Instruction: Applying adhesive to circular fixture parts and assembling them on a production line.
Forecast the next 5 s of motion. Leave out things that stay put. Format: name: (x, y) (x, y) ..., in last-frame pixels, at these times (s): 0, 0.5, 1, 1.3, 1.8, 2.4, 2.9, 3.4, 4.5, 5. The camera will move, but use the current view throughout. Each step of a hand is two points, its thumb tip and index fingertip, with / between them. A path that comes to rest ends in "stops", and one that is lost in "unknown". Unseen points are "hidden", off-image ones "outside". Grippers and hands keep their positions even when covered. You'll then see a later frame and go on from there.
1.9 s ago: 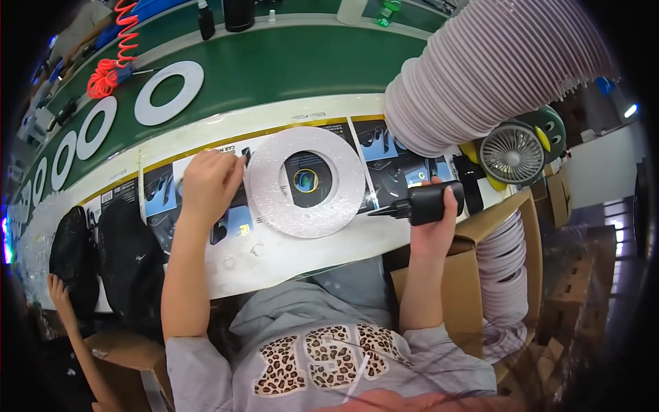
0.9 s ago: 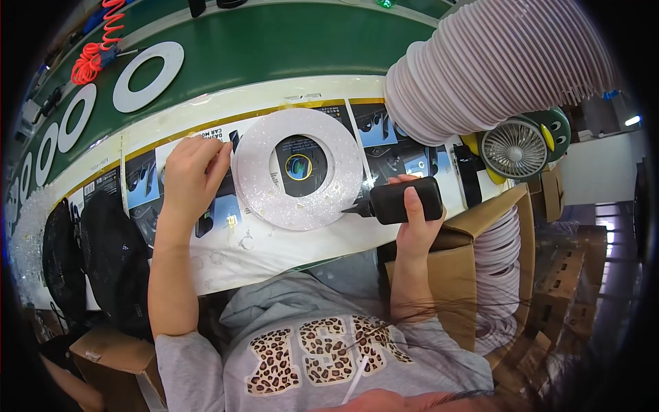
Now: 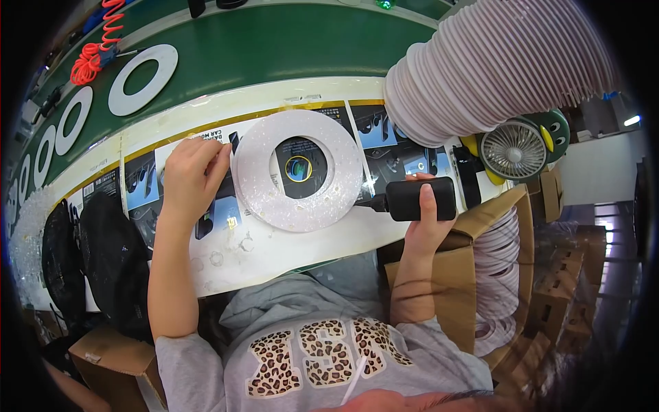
black glue bottle: (416, 200) (410, 199) (409, 198) (417, 194) (414, 150) (382, 85) (387, 128) (374, 133) stops
right hand: (424, 185)/(421, 175) (415, 185)/(413, 173) (412, 182)/(410, 172) (427, 180)/(423, 169) (440, 145)/(429, 131) (425, 71)/(394, 63) (428, 88)/(396, 108) (404, 88)/(377, 119) (417, 90)/(388, 114) (413, 90)/(383, 113)

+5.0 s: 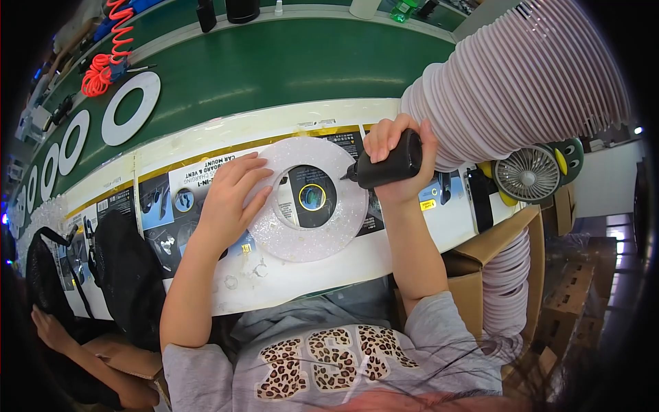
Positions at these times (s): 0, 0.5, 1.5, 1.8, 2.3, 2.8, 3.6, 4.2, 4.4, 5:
black glue bottle: (387, 163) (393, 161) (402, 157) (401, 157) (405, 160) (402, 161) (407, 140) (392, 122) (389, 120) (384, 123)
white plastic ring: (306, 198) (306, 198) hidden hidden hidden hidden (313, 189) (314, 184) (308, 181) (273, 71)
right hand: (429, 122)/(397, 147) (436, 124)/(404, 146) (441, 119)/(408, 142) (441, 118)/(410, 140) (433, 116)/(408, 142) (430, 114)/(404, 144) (432, 108)/(415, 118) (419, 106)/(400, 107) stops

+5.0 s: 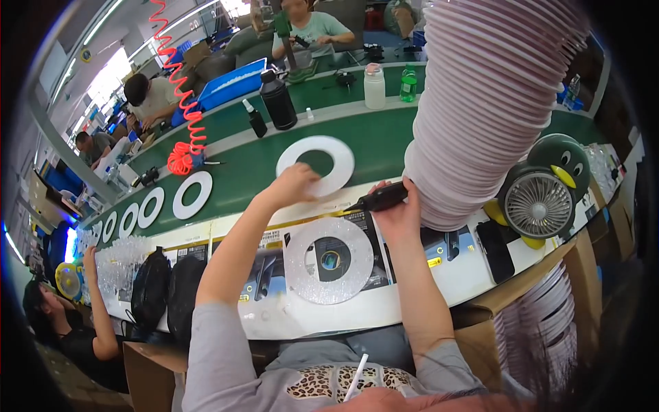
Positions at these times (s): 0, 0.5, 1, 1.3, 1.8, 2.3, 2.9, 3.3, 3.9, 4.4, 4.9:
black glue bottle: (383, 198) (384, 200) (373, 203) (378, 204) (380, 215) (354, 236) (350, 237) (352, 236) (354, 236) (352, 238) (356, 234)
white plastic ring: (315, 166) (362, 150) stops
white plastic ring: (329, 260) (329, 260) (329, 260) (332, 262) (324, 281) stops
left hand: (314, 201)/(319, 180) (322, 198)/(323, 177) (271, 256)/(270, 237) (305, 251)/(293, 228) (306, 262)/(304, 237) (308, 263)/(309, 238) (308, 263)/(309, 238) (308, 262)/(309, 237) (306, 258)/(303, 234) unknown
right hand: (406, 179)/(394, 184) (407, 180)/(392, 183) (393, 181)/(386, 185) (394, 180)/(392, 184) (408, 180)/(384, 190) (373, 199)/(354, 220) (367, 202)/(350, 223) (369, 201)/(352, 222) (372, 202)/(355, 223) (367, 203)/(352, 225) (373, 200)/(356, 220)

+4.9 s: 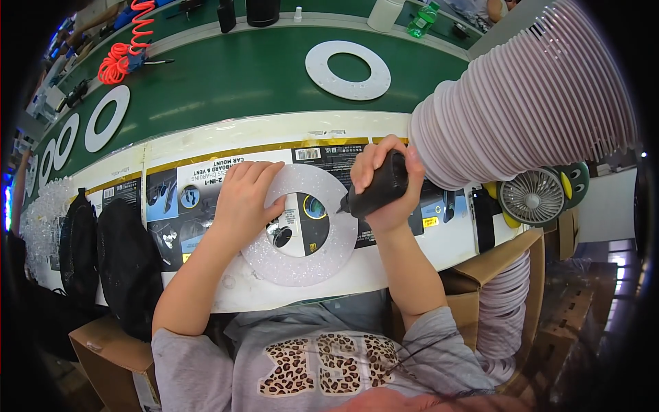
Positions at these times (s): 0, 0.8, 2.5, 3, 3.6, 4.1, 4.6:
black glue bottle: (379, 186) (392, 176) (391, 177) (397, 174) (370, 193) stops
white plastic ring: (299, 225) (299, 224) (296, 218) (295, 212) (290, 207) (290, 208) hidden
left hand: (281, 199)/(280, 167) (280, 198)/(281, 166) (276, 193)/(273, 162) (272, 189)/(268, 158) (267, 184)/(262, 156) (268, 184)/(262, 157) unknown
right hand: (416, 147)/(381, 166) (434, 147)/(400, 155) (430, 144)/(396, 155) (438, 145)/(406, 152) (407, 154)/(373, 172) (405, 152)/(370, 171) (407, 149)/(371, 167)

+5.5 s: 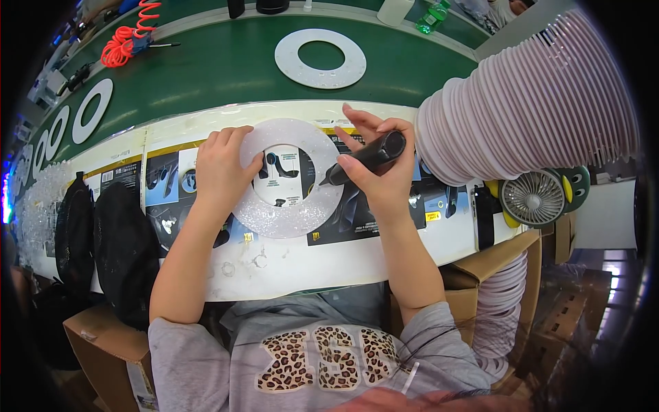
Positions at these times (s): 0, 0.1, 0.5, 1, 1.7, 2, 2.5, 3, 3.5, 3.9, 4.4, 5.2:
black glue bottle: (369, 158) (370, 156) (375, 154) (382, 156) (394, 174) (393, 173) (390, 172) (386, 179) (384, 180) (383, 178) (381, 185) (379, 190)
white plastic ring: hidden hidden hidden (283, 178) (289, 185) (290, 185) (288, 183) (287, 182) (286, 181) (287, 181) (294, 187) (295, 189)
right hand: (340, 158)/(380, 127) (341, 157)/(380, 127) (352, 148)/(388, 124) (362, 143)/(396, 129) (440, 140)/(401, 149) (436, 139)/(400, 150) (430, 137)/(396, 148) (426, 140)/(392, 156) (421, 142)/(388, 158) (420, 141)/(387, 156) (422, 146)/(387, 164) (424, 154)/(385, 170)

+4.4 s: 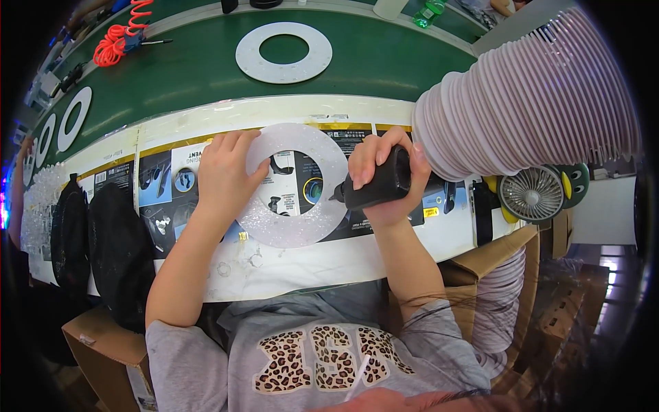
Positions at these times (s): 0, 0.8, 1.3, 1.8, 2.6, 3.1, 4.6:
black glue bottle: (378, 182) (376, 188) (355, 206) (355, 204) (359, 210) (351, 213) (370, 242)
left hand: (262, 163)/(256, 135) (264, 163)/(256, 135) (268, 166)/(259, 138) (267, 167)/(258, 140) (268, 176)/(253, 139) stops
right hand: (421, 142)/(385, 161) (422, 150)/(383, 167) (387, 170)/(351, 194) (383, 168)/(350, 191) (397, 169)/(361, 195) (384, 175)/(349, 199) (414, 209)/(375, 226)

